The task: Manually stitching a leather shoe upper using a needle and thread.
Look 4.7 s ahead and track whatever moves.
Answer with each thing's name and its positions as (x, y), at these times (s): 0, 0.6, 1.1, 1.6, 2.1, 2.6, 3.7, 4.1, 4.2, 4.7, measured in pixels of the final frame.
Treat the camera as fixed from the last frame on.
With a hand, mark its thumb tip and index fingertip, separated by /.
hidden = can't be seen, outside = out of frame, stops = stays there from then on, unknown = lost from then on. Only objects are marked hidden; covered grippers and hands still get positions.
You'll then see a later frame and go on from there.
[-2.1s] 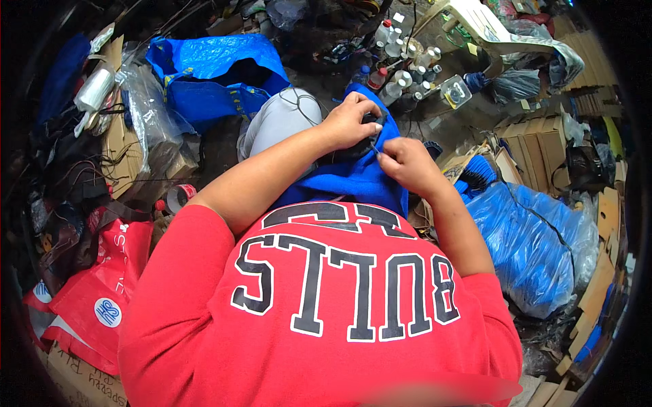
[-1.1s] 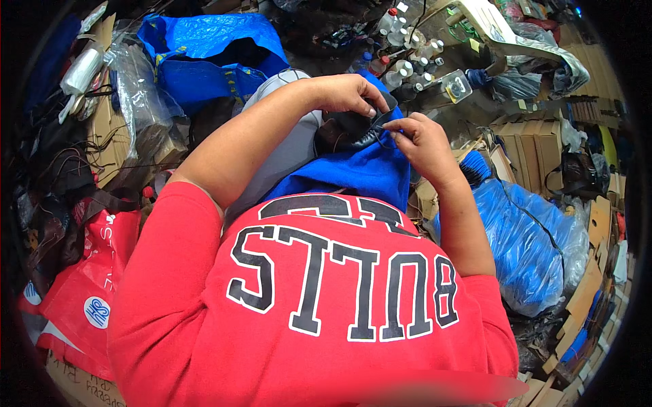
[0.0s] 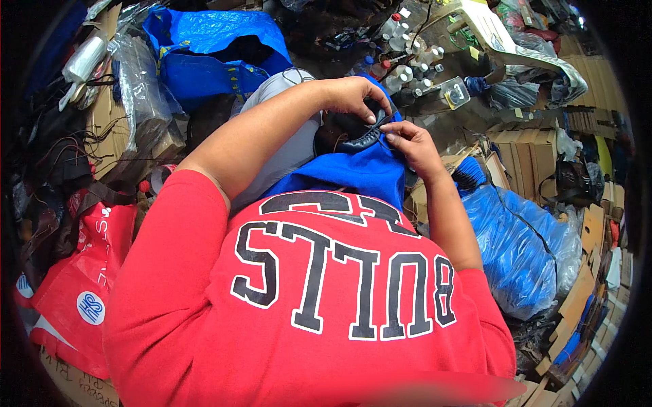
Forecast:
black leather shoe upper: (357, 127) (363, 121) (365, 122) stops
steel sewing needle: hidden (355, 127) (368, 125) (367, 124) (368, 125) (369, 125) (362, 121) (374, 123) (377, 124) (390, 126)
black stitching thread: (293, 75) (301, 82) (300, 82) (303, 82) (304, 82) (304, 82) (314, 82) (320, 80) (321, 80) (383, 134)
left hand: (369, 124)/(385, 114) (340, 125)/(349, 119) (352, 125)/(360, 120) (351, 123)/(361, 119) (351, 124)/(361, 121) (353, 127)/(362, 123) (354, 128)/(364, 120) (368, 128)/(368, 122) (367, 125)/(366, 119) (361, 126)/(365, 121)
right hand: (387, 140)/(381, 133) (382, 155)/(378, 134) (392, 145)/(382, 131) (395, 136)/(384, 129) (395, 137)/(383, 129) (394, 138)/(383, 129) (387, 137)/(380, 124) (381, 131)/(382, 125) (380, 131)/(382, 127) (396, 141)/(398, 142)

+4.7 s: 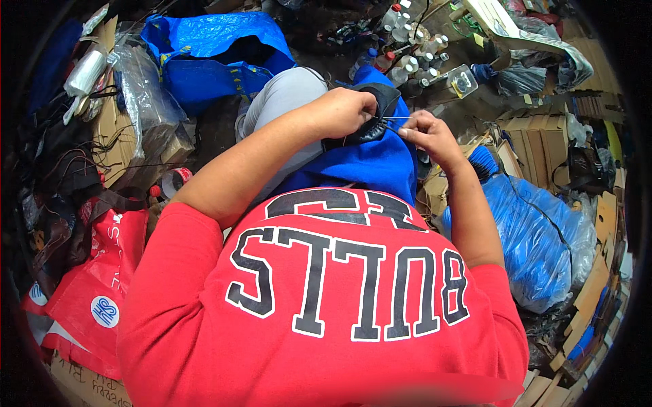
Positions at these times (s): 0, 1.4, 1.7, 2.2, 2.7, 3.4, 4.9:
steel sewing needle: (373, 117) (293, 59) (279, 104) (296, 102) (309, 101) (377, 89) hidden
steel sewing needle: (396, 118) (437, 81) (408, 136) (411, 131) (414, 126) (403, 106) (385, 115)
black stitching thread: (389, 127) (385, 120) (333, 108) (326, 104) (348, 109) (388, 117) (278, 98)
left hand: (366, 120)/(370, 115) (274, 10)/(291, 27) (270, 104)/(266, 103) (101, 61)/(104, 48) (305, 99)/(291, 106) (374, 107)/(381, 85) (371, 106)/(377, 80)
right hand: (403, 134)/(405, 134) (458, 65)/(443, 63) (415, 131)/(410, 126) (519, 167)/(522, 158) (413, 122)/(417, 134) (410, 115)/(405, 106) (390, 121)/(388, 119)

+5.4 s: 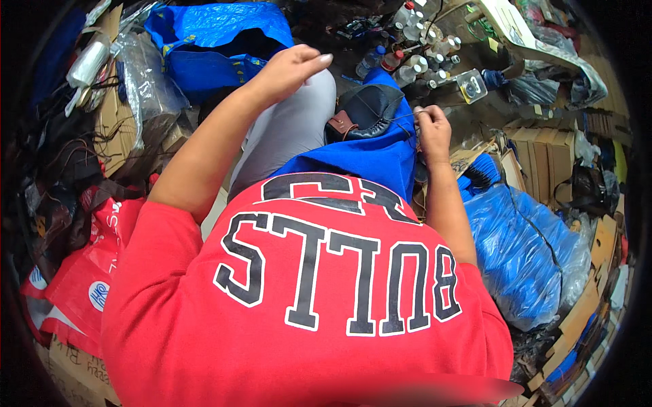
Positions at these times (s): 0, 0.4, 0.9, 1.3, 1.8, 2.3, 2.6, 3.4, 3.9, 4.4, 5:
steel sewing needle: (384, 125) (387, 129) (390, 135) (390, 135) (390, 135) (412, 146) (392, 123) (388, 122) (389, 124) (386, 121) (383, 122)
black stitching thread: (392, 119) (394, 126) (307, 79) (314, 80) (318, 75) (406, 120) (403, 136) (397, 137) (400, 137) (300, 69) (305, 64)
left hand: (326, 60)/(319, 74) (324, 37)/(310, 60) (358, 136)/(361, 121) (356, 143)/(360, 130) (390, 118)/(390, 101) (390, 117)/(387, 103) (383, 114)/(392, 109) (383, 115)/(394, 112) (382, 119)/(395, 115) (382, 119)/(395, 113) (269, 63)/(274, 56)
right hand: (415, 109)/(413, 115) (445, 112)/(437, 134) (409, 112)/(412, 91) (413, 111)/(406, 107) (407, 132)/(412, 136) (414, 159)/(418, 161) (406, 137)/(401, 126) (400, 130)/(399, 122) (402, 131)/(395, 122) (396, 129)/(391, 121) (394, 139)/(390, 126)

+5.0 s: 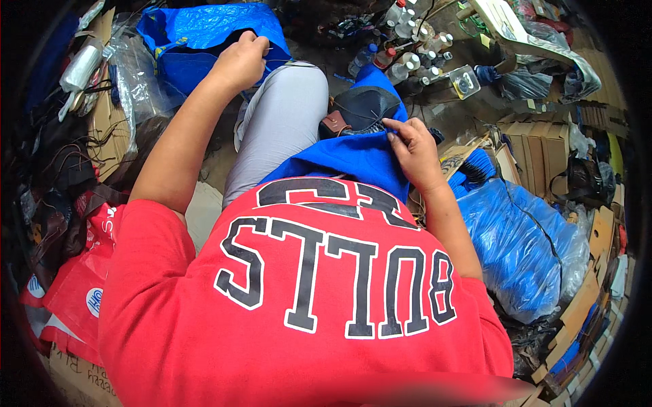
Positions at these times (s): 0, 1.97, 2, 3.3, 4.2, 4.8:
black leather shoe upper: (361, 111) (370, 112) stops
steel sewing needle: hidden (372, 117) (372, 115) (376, 118) (387, 120) (394, 120)
black stitching thread: (301, 63) (302, 78) (302, 77) (309, 76) (313, 77) (387, 126)
left hand: (263, 62)/(269, 55) (354, 112)/(366, 112) (354, 111)/(366, 111) (363, 119)/(372, 115) (371, 120)/(373, 113) (363, 115)/(366, 110)
right hand: (390, 138)/(386, 124) (398, 131)/(389, 123) (398, 130)/(389, 123) (393, 133)/(384, 121) (387, 126)/(386, 120) (404, 137)/(405, 135)

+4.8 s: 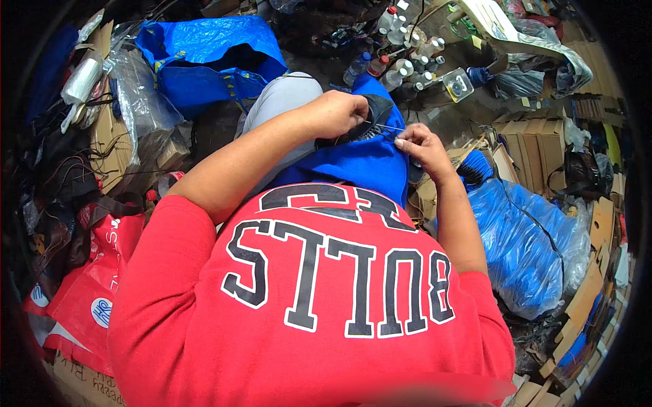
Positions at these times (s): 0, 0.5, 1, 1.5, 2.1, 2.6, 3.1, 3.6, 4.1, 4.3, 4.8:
black leather shoe upper: (368, 118) (371, 118) (366, 121) (353, 117) (353, 117) (353, 117) (353, 117) (353, 117) (356, 122) (357, 122) (361, 119)
steel sewing needle: (390, 127) (398, 128) hidden hidden hidden hidden (400, 141) (389, 132) (376, 123) (374, 126) hidden
steel sewing needle: (368, 122) (350, 106) (323, 84) (282, 54) hidden hidden hidden hidden hidden hidden hidden
black stitching thread: (383, 133) (410, 125) (376, 133) (363, 128) (349, 121) (328, 120) (352, 125) (322, 113) (290, 81) (290, 80) (316, 113)
left hand: (359, 123)/(362, 118) (365, 125)/(367, 122) (347, 126)/(348, 122) (253, 38)/(258, 47) (185, 86)/(180, 78) (151, 82)/(160, 63) (310, 115)/(299, 121) (260, 83)/(258, 68) (364, 124)/(363, 111) (366, 123)/(363, 116) (361, 126)/(370, 124)
right hand: (400, 143)/(401, 141) (423, 115)/(426, 110) (397, 134)/(394, 132) (493, 107)/(483, 108) (458, 152)/(456, 145) (497, 157)/(501, 139) (400, 140)/(405, 154) (439, 144)/(435, 137) (391, 128)/(387, 121) (384, 132)/(380, 125) (388, 136)/(379, 130)

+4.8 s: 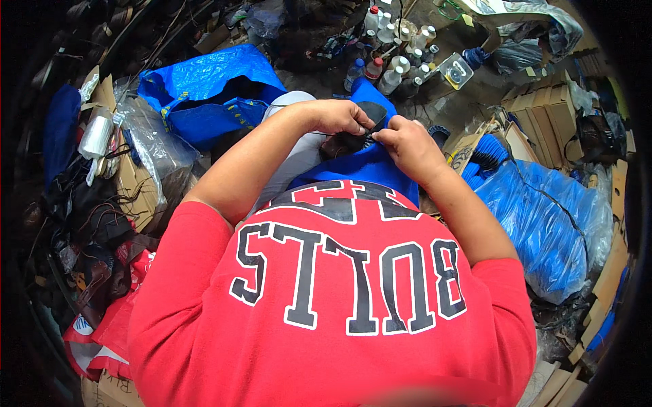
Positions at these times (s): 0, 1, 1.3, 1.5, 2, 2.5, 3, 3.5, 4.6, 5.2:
steel sewing needle: hidden hidden hidden hidden hidden hidden (386, 142) (375, 134) (380, 133) (369, 132)
black stitching thread: (316, 132) (381, 131) (390, 125) (380, 131) (295, 113) (295, 101) (299, 106) (293, 95) (295, 94) (295, 101)
left hand: (361, 136)/(371, 132) (304, 97)/(302, 109) (311, 65)/(310, 91) (290, 79)/(283, 102) (344, 163)/(350, 144) (351, 134)/(354, 123) (378, 127)/(371, 116) (364, 126)/(372, 122) (367, 129)/(379, 123) (340, 124)/(356, 113)
right hand: (387, 142)/(378, 138) (399, 112)/(402, 119) (424, 99)/(411, 107) (431, 112)/(429, 133) (380, 119)/(378, 97) (371, 126)/(385, 121) (392, 151)/(405, 157) (392, 139)/(386, 133) (392, 138)/(384, 133) (385, 143)/(380, 134)

